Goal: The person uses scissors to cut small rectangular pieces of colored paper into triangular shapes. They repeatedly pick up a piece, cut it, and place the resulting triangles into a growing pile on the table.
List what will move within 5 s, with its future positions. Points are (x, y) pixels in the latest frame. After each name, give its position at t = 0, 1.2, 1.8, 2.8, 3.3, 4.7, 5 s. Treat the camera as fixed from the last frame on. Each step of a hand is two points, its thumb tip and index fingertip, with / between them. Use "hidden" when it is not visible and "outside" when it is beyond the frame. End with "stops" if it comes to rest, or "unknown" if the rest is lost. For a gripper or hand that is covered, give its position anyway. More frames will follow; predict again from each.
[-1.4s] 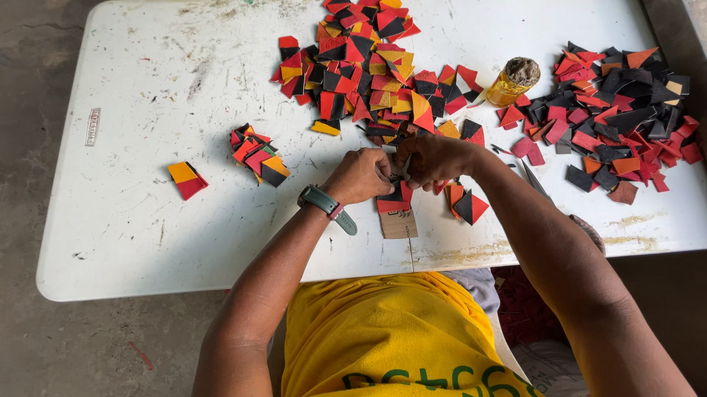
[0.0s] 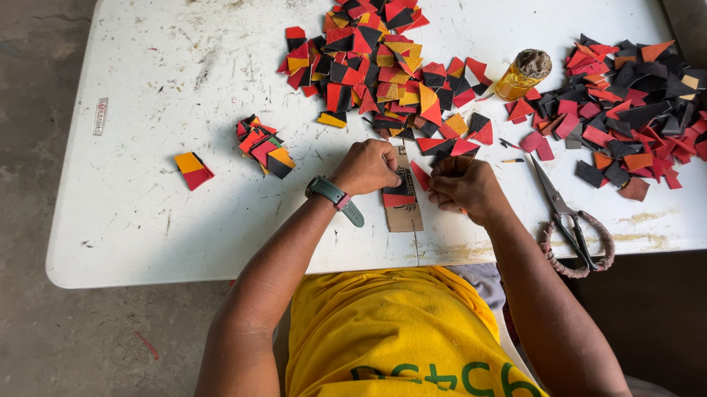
black paper piece with red edge: (399, 193) (406, 191) (394, 188) (389, 201) (397, 204) (397, 194) (400, 172)
left hand: (397, 182)/(388, 172) (390, 184)/(403, 179) (377, 190)/(388, 175) (383, 201)/(377, 175) (396, 195)/(388, 183) (393, 187)/(398, 173) (389, 174)/(383, 165)
right hand: (430, 178)/(433, 178) (434, 237)/(417, 200) (401, 194)/(420, 198) (400, 200)/(408, 188) (528, 137)/(526, 141) (568, 247)/(597, 214) (565, 246)/(582, 217)

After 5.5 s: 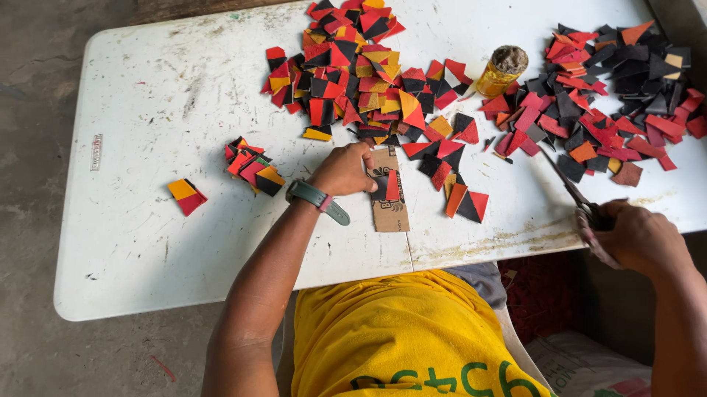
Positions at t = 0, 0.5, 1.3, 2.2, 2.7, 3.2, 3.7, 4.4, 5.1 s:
large scissors with wrapped handles: (583, 204) (581, 196) (566, 195) (566, 195) (565, 191) (564, 193) (565, 187) stops
black paper piece with red edge: (386, 186) (387, 183) (379, 189) (386, 189) (385, 188) (384, 188) (291, 193) (271, 185) (271, 185)
red and black diagonal paper piece: hidden hidden hidden hidden hidden hidden hidden (341, 111) (345, 149)
left hand: (373, 190)/(366, 168) (375, 182)/(379, 178) (376, 200)/(375, 181) (373, 224)/(391, 195) (385, 201)/(386, 173) (382, 201)/(370, 172) (288, 186)/(288, 173) (342, 132)/(340, 115) (341, 151)/(341, 137)
right hand: (575, 230)/(597, 223) (549, 216)/(553, 225) (532, 213)/(535, 216) (533, 213)/(539, 213) (532, 211)/(539, 212) (532, 211)/(537, 212) (530, 211)/(535, 223) (532, 213)/(535, 212) (529, 208)/(534, 208)

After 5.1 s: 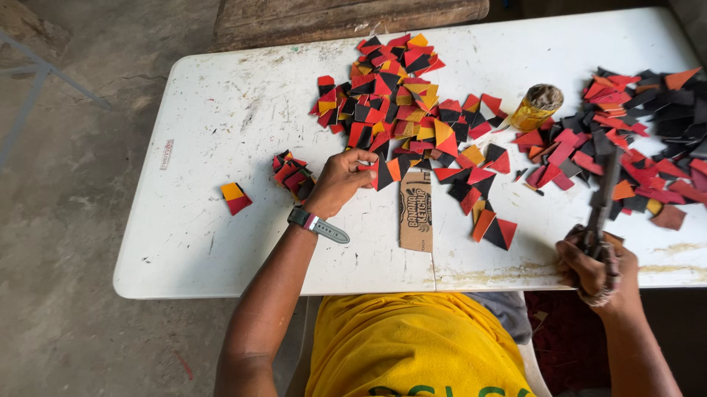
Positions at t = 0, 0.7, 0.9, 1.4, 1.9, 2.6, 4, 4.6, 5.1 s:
large scissors with wrapped handles: (597, 225) (486, 145) (501, 128) (555, 240) (566, 234) (558, 251) (496, 227) (494, 223) (491, 218)
red and black diagonal paper piece: (379, 173) (396, 197) (399, 208) (410, 216) (415, 218) (420, 221) (480, 171) (475, 172) (474, 185)
left hand: (374, 175)/(376, 161) (399, 205)/(401, 191) (394, 213)/(403, 199) (405, 215)/(406, 203) (411, 211)/(409, 198) (413, 191)/(410, 184) (490, 179)/(476, 163) (487, 179)/(475, 165) (490, 193)/(480, 180)
right hand: (560, 245)/(565, 246) (459, 159)/(477, 146) (482, 140)/(495, 136) (530, 257)/(551, 258) (542, 253)/(558, 251) (535, 276)/(554, 276) (478, 249)/(475, 243) (478, 240)/(477, 248) (477, 234)/(475, 247)

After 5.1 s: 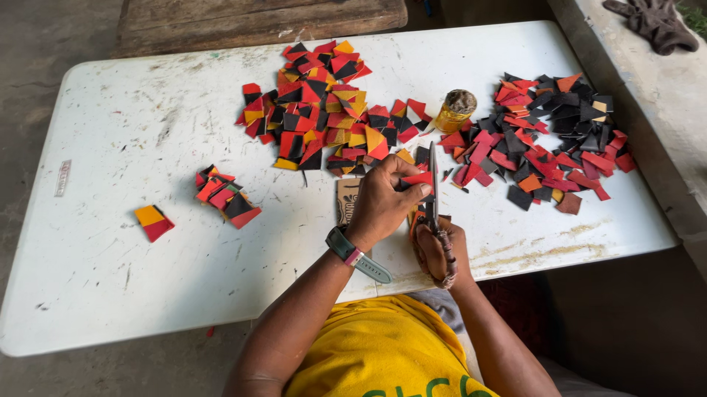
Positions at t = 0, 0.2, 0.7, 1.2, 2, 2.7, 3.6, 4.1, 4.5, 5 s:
large scissors with wrapped handles: (433, 212) (473, 216) (490, 225) (494, 226) (494, 229) (492, 226) (494, 224) (494, 225) (496, 226) (498, 219)
red and black diagonal paper piece: (415, 181) (372, 214) (248, 203) (250, 210) stops
red and black diagonal paper piece: (312, 157) (312, 157) (312, 157) (320, 145) (351, 195) (358, 213) (351, 221) (360, 214) stops
left hand: (430, 188)/(420, 176) (375, 208)/(373, 203) (255, 204)/(255, 189) (321, 149)/(311, 135) (346, 194)/(343, 189) (353, 203)/(348, 198) (345, 213)/(343, 204) (346, 220)/(341, 222) (333, 217)/(331, 201) (351, 223)/(340, 221)
right hand: (422, 228)/(421, 241) (458, 228)/(460, 236) (468, 239)/(464, 246) (472, 237)/(468, 249) (472, 239)/(470, 253) (471, 239)/(468, 251) (470, 238)/(469, 253) (471, 238)/(470, 251) (473, 238)/(473, 251) (476, 243)/(479, 248)

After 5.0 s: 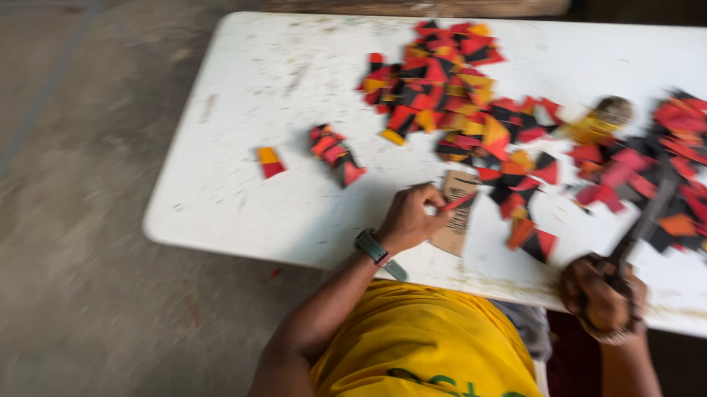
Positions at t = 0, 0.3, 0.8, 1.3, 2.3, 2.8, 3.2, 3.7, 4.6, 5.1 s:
large scissors with wrapped handles: (625, 249) (614, 247) (627, 262) (614, 258) (619, 258) (620, 255) (623, 254) (626, 255) (622, 254) (629, 254)
red and black diagonal paper piece: (460, 202) (283, 150) (280, 161) stops
half red, half black paper piece: hidden hidden hidden hidden hidden (424, 155) (431, 171) (454, 191) (463, 208) (467, 213)
left hand: (445, 211)/(435, 207) (272, 149)/(274, 139) (282, 136)/(272, 115) (409, 106)/(400, 99) (438, 189)/(452, 181) (420, 139)/(414, 143) (421, 145)/(416, 136) (448, 187)/(444, 184) (466, 202)/(477, 199) (475, 211)/(476, 199)

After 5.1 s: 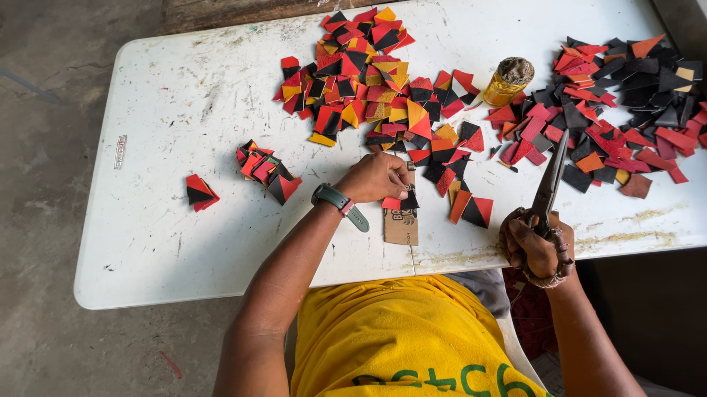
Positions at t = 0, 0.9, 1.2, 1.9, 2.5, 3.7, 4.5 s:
half red, half black paper piece: (400, 201) (400, 202) (399, 203) (408, 188) (405, 200) (412, 203) (285, 190)
left hand: (406, 197)/(405, 185) (406, 192)/(408, 175) (408, 193)/(408, 183) (403, 184)/(407, 170) (395, 196)/(388, 188) (410, 199)/(412, 193) (286, 173)/(267, 159)

